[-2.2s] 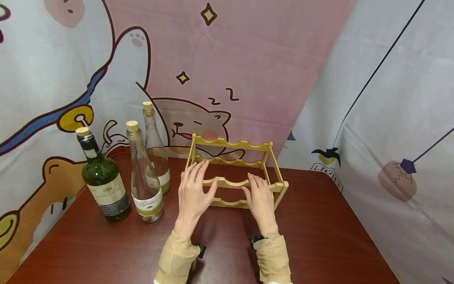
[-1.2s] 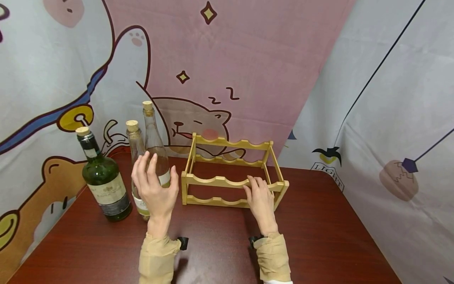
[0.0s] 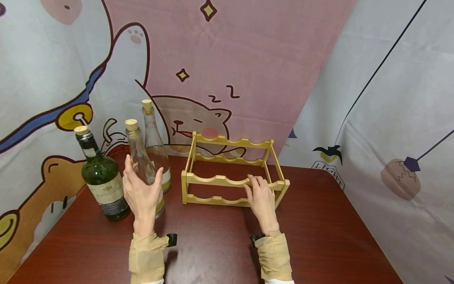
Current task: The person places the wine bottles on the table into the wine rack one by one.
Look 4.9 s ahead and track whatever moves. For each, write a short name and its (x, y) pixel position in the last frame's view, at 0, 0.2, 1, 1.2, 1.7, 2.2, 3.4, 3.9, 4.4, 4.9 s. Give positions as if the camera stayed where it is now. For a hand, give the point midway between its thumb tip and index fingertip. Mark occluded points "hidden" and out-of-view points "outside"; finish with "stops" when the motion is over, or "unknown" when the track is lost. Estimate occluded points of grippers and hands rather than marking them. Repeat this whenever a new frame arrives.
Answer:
clear glass wine bottle with cork and white-green label: (145, 177) (145, 177) (147, 176) (147, 176) (150, 175) (155, 173) (179, 173) (196, 177) (209, 180) (218, 181)
left hand: (146, 162) (147, 163) (147, 164) (147, 163) (152, 164) (157, 162) (187, 162) (205, 166) (220, 172) (229, 177)
right hand: (248, 181) (248, 181) (248, 181) (248, 180) (248, 181) (248, 180) (246, 178) (248, 174) (250, 173) (255, 174)

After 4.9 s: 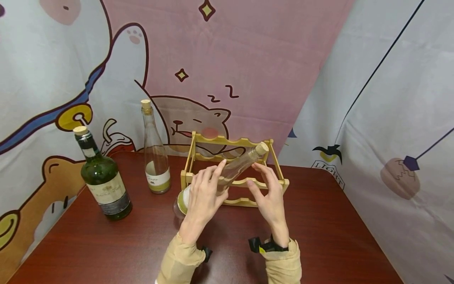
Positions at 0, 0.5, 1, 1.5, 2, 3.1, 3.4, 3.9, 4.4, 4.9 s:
clear glass wine bottle with cork and white-green label: (216, 181) (219, 182) (226, 188) (232, 191) (235, 194) (243, 196) (245, 196) (256, 194) stops
left hand: (228, 176) (232, 178) (241, 184) (247, 188) (250, 190) (258, 195) (259, 197) (248, 197) (244, 196) (244, 198)
right hand: (254, 173) (255, 172) (258, 169) (264, 171) (269, 174) (280, 181) (285, 181) (301, 184) (309, 184) (311, 185)

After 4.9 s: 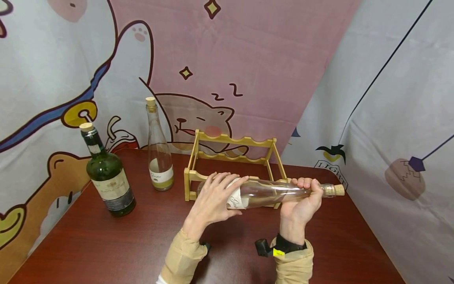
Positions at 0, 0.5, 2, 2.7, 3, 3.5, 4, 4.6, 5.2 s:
clear glass wine bottle with cork and white-green label: (262, 193) (260, 193) (247, 185) (247, 189) (246, 190) (248, 192) (248, 196) stops
left hand: (247, 197) (242, 195) (233, 188) (235, 191) (234, 190) (237, 188) (238, 189) (236, 190) (234, 193)
right hand: (315, 184) (313, 183) (282, 196) (278, 194) (277, 194) (276, 198) (275, 205) (279, 210) (277, 212)

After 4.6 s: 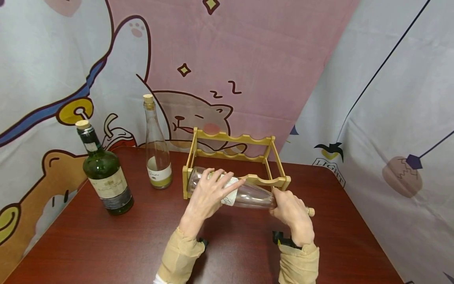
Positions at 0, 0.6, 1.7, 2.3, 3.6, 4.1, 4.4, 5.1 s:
clear glass wine bottle with cork and white-green label: (245, 195) (244, 196) (262, 210) (274, 220) (286, 228) (285, 228) (285, 228) (278, 220)
left hand: (235, 188) (232, 191) (232, 182) (220, 178) stops
right hand: (277, 208) (275, 210) (294, 228) (308, 246) (318, 267) (311, 267) (312, 269) (301, 260)

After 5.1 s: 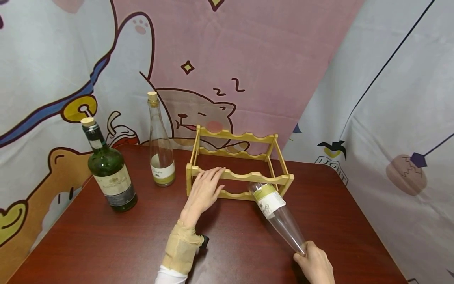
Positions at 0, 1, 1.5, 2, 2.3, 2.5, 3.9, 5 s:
clear glass wine bottle with cork and white-green label: (281, 218) (272, 202) (270, 194) (269, 185) (268, 183) (268, 181) (264, 174) (261, 173)
right hand: (304, 258) (291, 236) (287, 228) (283, 221) (281, 217) (279, 214) (271, 205) (267, 202)

